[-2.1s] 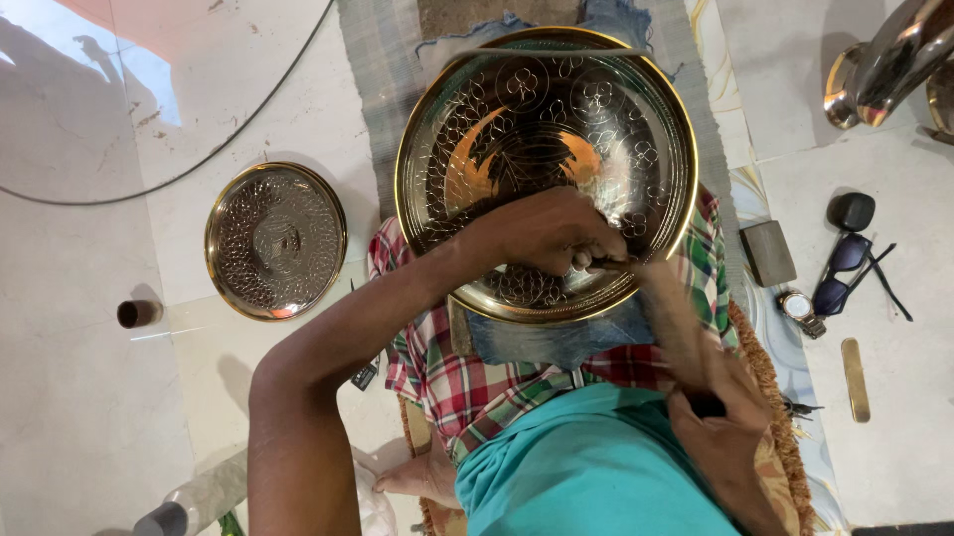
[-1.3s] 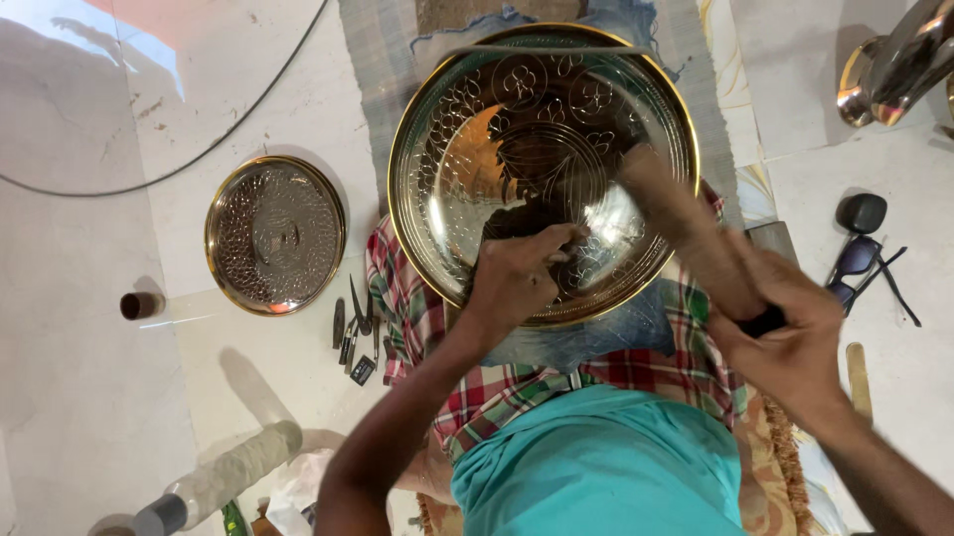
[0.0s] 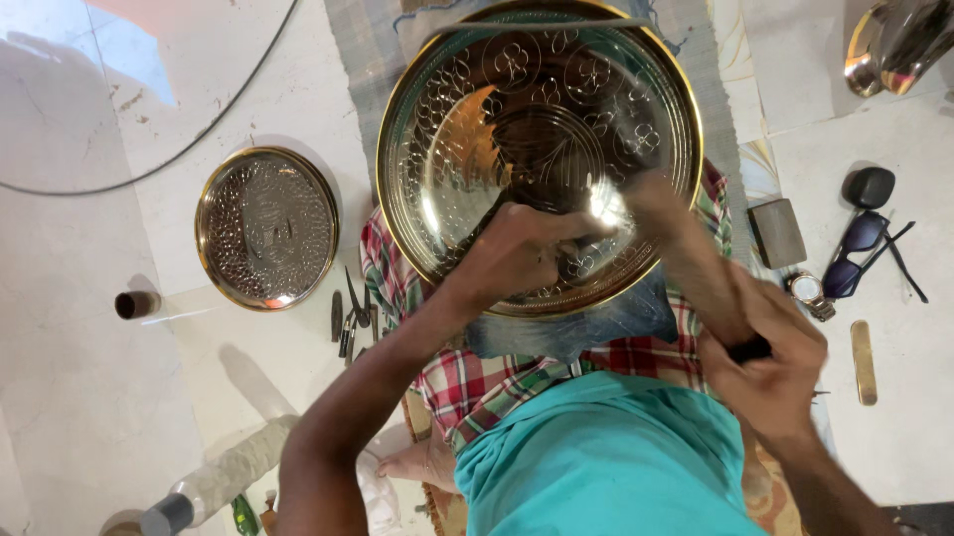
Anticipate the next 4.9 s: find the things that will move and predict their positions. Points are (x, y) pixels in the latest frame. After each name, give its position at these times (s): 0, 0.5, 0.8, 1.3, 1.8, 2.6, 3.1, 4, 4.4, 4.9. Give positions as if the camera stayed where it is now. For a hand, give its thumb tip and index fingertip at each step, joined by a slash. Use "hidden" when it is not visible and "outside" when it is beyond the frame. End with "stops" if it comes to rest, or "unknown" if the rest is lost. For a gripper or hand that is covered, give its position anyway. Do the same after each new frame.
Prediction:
wooden mallet stick: (704, 275) (682, 335) (714, 342) (700, 235) (708, 237) (681, 244) (690, 298) (686, 288) (688, 237) (638, 195)
small metal chisel: (589, 238) (605, 263) (593, 259) (563, 237) (530, 227) (573, 234) (580, 251) (571, 237) (544, 244) (523, 235)
left hand: (555, 244)/(611, 227) (579, 252)/(612, 262) (562, 256)/(608, 257) (537, 262)/(564, 222) (526, 249)/(542, 221) (536, 256)/(581, 224) (555, 255)/(603, 237) (539, 258)/(587, 231) (527, 268)/(547, 228) (525, 259)/(537, 237)
right hand: (716, 340)/(736, 269) (681, 386)/(705, 328) (694, 374)/(740, 327) (715, 293)/(727, 198) (756, 284)/(698, 211) (719, 304)/(709, 220) (711, 356)/(717, 282) (706, 340)/(705, 268) (708, 280)/(663, 198) (725, 264)/(644, 189)

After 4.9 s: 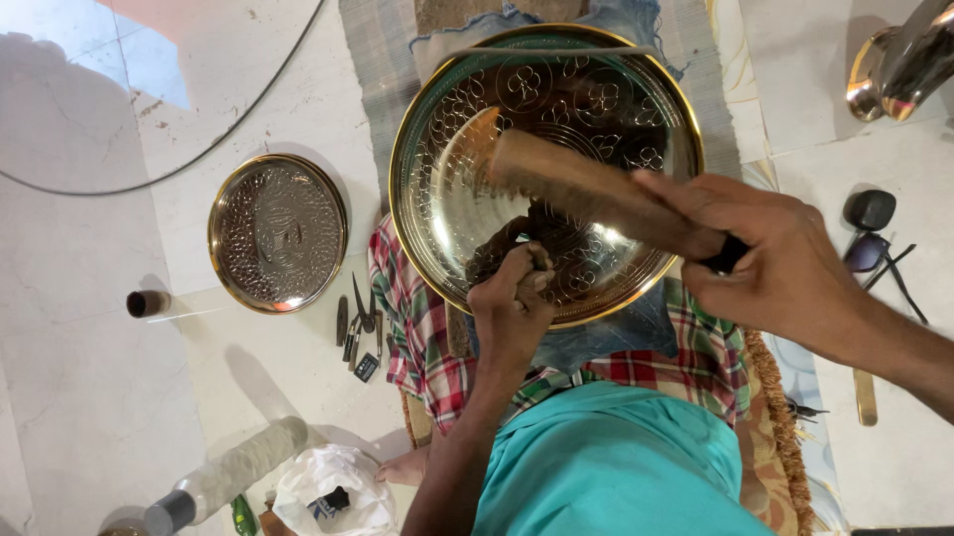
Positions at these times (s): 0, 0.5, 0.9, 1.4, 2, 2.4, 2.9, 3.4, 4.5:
wooden mallet stick: (641, 210) (626, 222) (666, 188) (698, 297) (697, 360) (699, 292) (661, 233) (684, 231) (705, 303)
small metal chisel: (528, 246) (547, 250) (560, 252) (573, 261) (609, 283) (588, 260) (530, 245) (535, 246) (575, 266)
left hand: (529, 269)/(541, 248) (533, 272)/(554, 243) (535, 277)/(558, 246) (545, 269)/(590, 249) (594, 279)/(625, 287) (555, 280)/(595, 246) (539, 278)/(550, 257) (538, 276)/(553, 255) (550, 292)/(596, 257)
right hand: (725, 280)/(647, 204) (686, 279)/(642, 201) (693, 260)/(694, 150) (713, 349)/(696, 266) (693, 418)/(724, 354) (720, 357)/(723, 281) (694, 284)/(642, 195) (710, 265)/(652, 209) (724, 354)/(706, 271)

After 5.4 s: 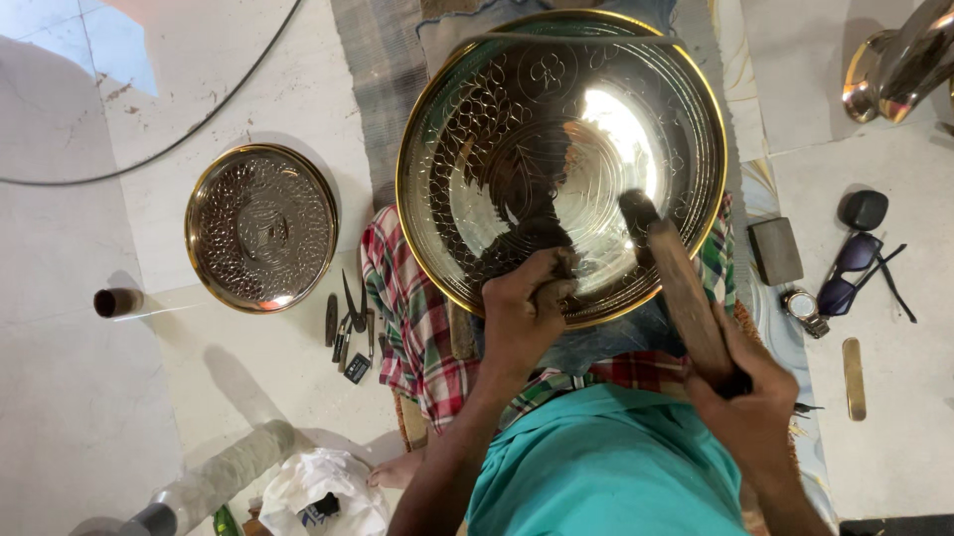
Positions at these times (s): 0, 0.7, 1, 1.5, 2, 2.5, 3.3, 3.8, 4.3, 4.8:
wooden mallet stick: (698, 317) (703, 246) (684, 235) (630, 188) (676, 252) (718, 341) (704, 289) (640, 211) (706, 228) (670, 218)
small metal chisel: (566, 264) (546, 261) (529, 253) (530, 254) (570, 260) (610, 283) (583, 265) (534, 264) stops
left hand: (554, 283)/(568, 257) (545, 289)/(551, 251) (545, 276)/(549, 267) (541, 278)/(547, 267) (554, 294)/(579, 253) (590, 303)/(617, 288) (555, 296)/(587, 263) (543, 288)/(547, 274) (550, 282)/(550, 277) (555, 295)/(559, 279)
right hand: (693, 368)/(720, 302) (727, 287)/(658, 216) (709, 276)/(630, 202) (676, 237)/(611, 126) (723, 305)/(680, 225) (725, 405)/(737, 332) (735, 351)/(715, 267) (683, 258)/(610, 158) (723, 279)/(618, 220) (688, 263)/(606, 170)

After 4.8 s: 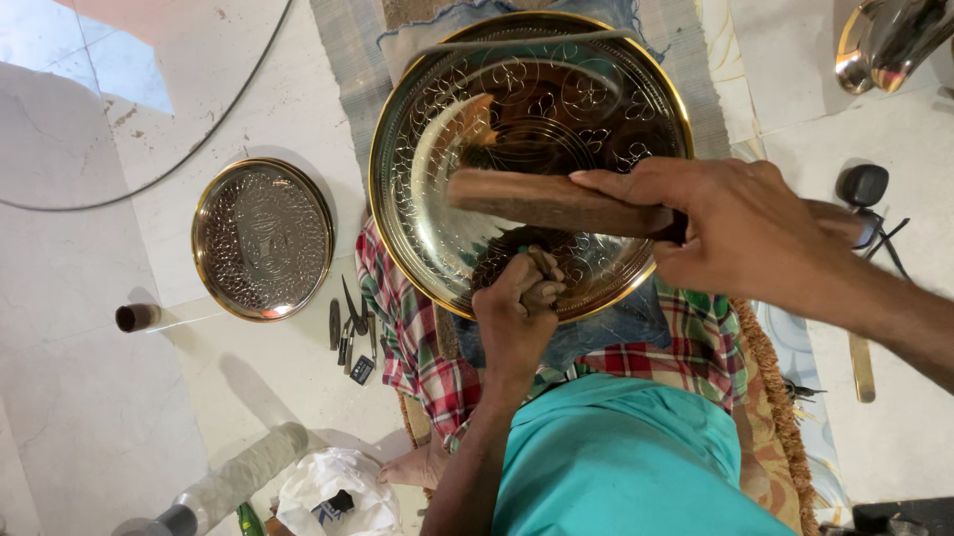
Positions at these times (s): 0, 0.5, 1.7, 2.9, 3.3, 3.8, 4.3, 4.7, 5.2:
wooden mallet stick: (648, 208) (691, 206) (705, 375) (685, 321) (716, 300) (708, 237) (689, 213) (713, 241) (730, 283)
small metal chisel: (528, 256) hidden (609, 294) (612, 255) (603, 244) (536, 254) (524, 231) (548, 248) (597, 245)
left hand: (547, 290)/(550, 274) (548, 281)/(545, 272) (575, 299)/(617, 292) (579, 245)/(633, 248) (560, 257)/(619, 233) (536, 263)/(540, 219) (536, 261)/(542, 235) (540, 261)/(563, 224) (556, 251)/(614, 226)
right hand: (670, 252)/(582, 163) (708, 256)/(606, 207) (699, 427)/(725, 371) (685, 375)/(716, 318) (706, 350)/(728, 300) (772, 291)/(694, 214) (727, 258)/(644, 175) (739, 284)/(673, 208) (726, 350)/(750, 273)

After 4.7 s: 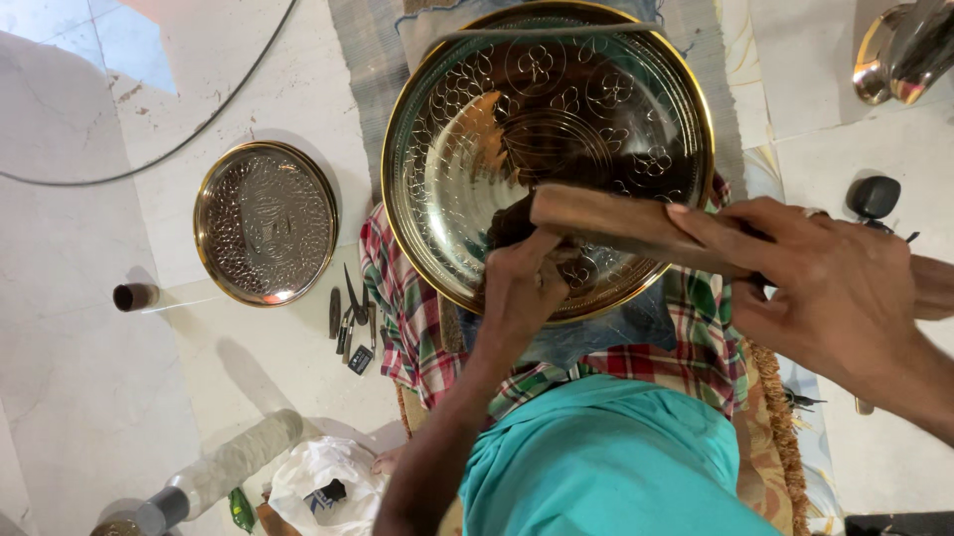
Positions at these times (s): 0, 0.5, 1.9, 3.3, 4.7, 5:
large engraved brass plate: (547, 162) (547, 162) (547, 162) (547, 162) (563, 159) (570, 157)
wooden mallet stick: (723, 246) (737, 289) (722, 237) (712, 249) (824, 157) (767, 271)
small metal chisel: (555, 246) (604, 245) (577, 232) (559, 252) (491, 225) (522, 178)
left hand: (546, 259)/(571, 222) (563, 249)/(623, 226) (546, 246)/(588, 232) (540, 259)/(571, 234) (490, 223)/(494, 206) (521, 182)/(533, 164)
right hand: (746, 291)/(684, 211) (730, 356)/(758, 280) (732, 296)/(740, 201) (736, 294)/(691, 202) (722, 209)/(752, 169) (697, 308)/(721, 270)

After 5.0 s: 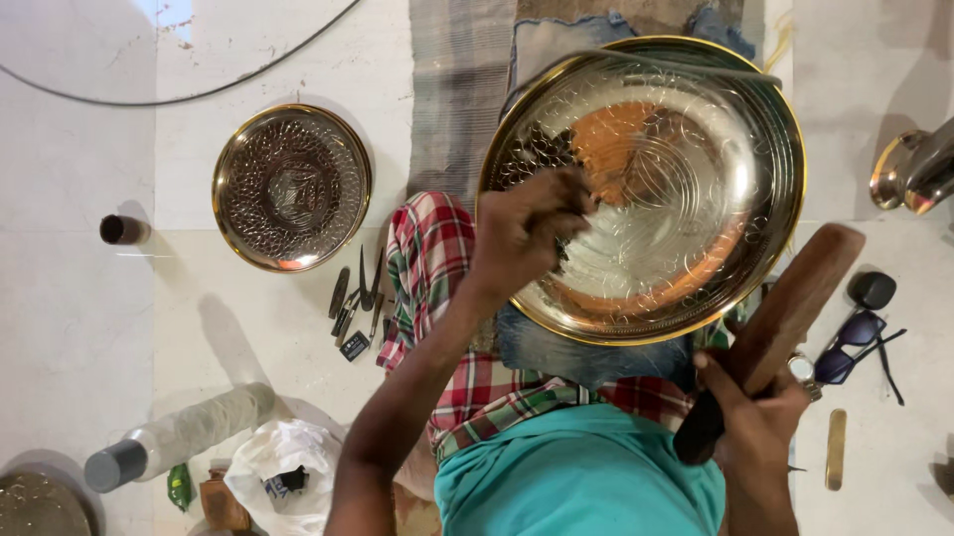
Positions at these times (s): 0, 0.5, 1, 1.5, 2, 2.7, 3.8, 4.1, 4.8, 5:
wooden mallet stick: (772, 339) (713, 372) (692, 332) (691, 298) (641, 254) (692, 298) (684, 401) (688, 349) (688, 299) (677, 287)
small metal chisel: (574, 201) (603, 264) (592, 271) (546, 279) (527, 273) (544, 278) (587, 269) (568, 267) (543, 278) (528, 289)
left hand: (571, 204)/(589, 190) (574, 282)/(616, 248) (556, 278)/(609, 263) (530, 306)/(552, 257) (531, 298)/(540, 286) (529, 304)/(552, 270) (587, 275)/(612, 254) (532, 278)/(574, 247) (527, 300)/(551, 270) (531, 314)/(545, 268)
right hand: (701, 361)/(728, 330) (685, 429)/(710, 399) (717, 396)/(747, 322) (725, 344)/(692, 263) (728, 320)/(655, 240) (715, 347)/(693, 258) (665, 458)/(705, 405) (677, 413)/(711, 352) (722, 343)/(704, 262) (718, 334)/(674, 243)

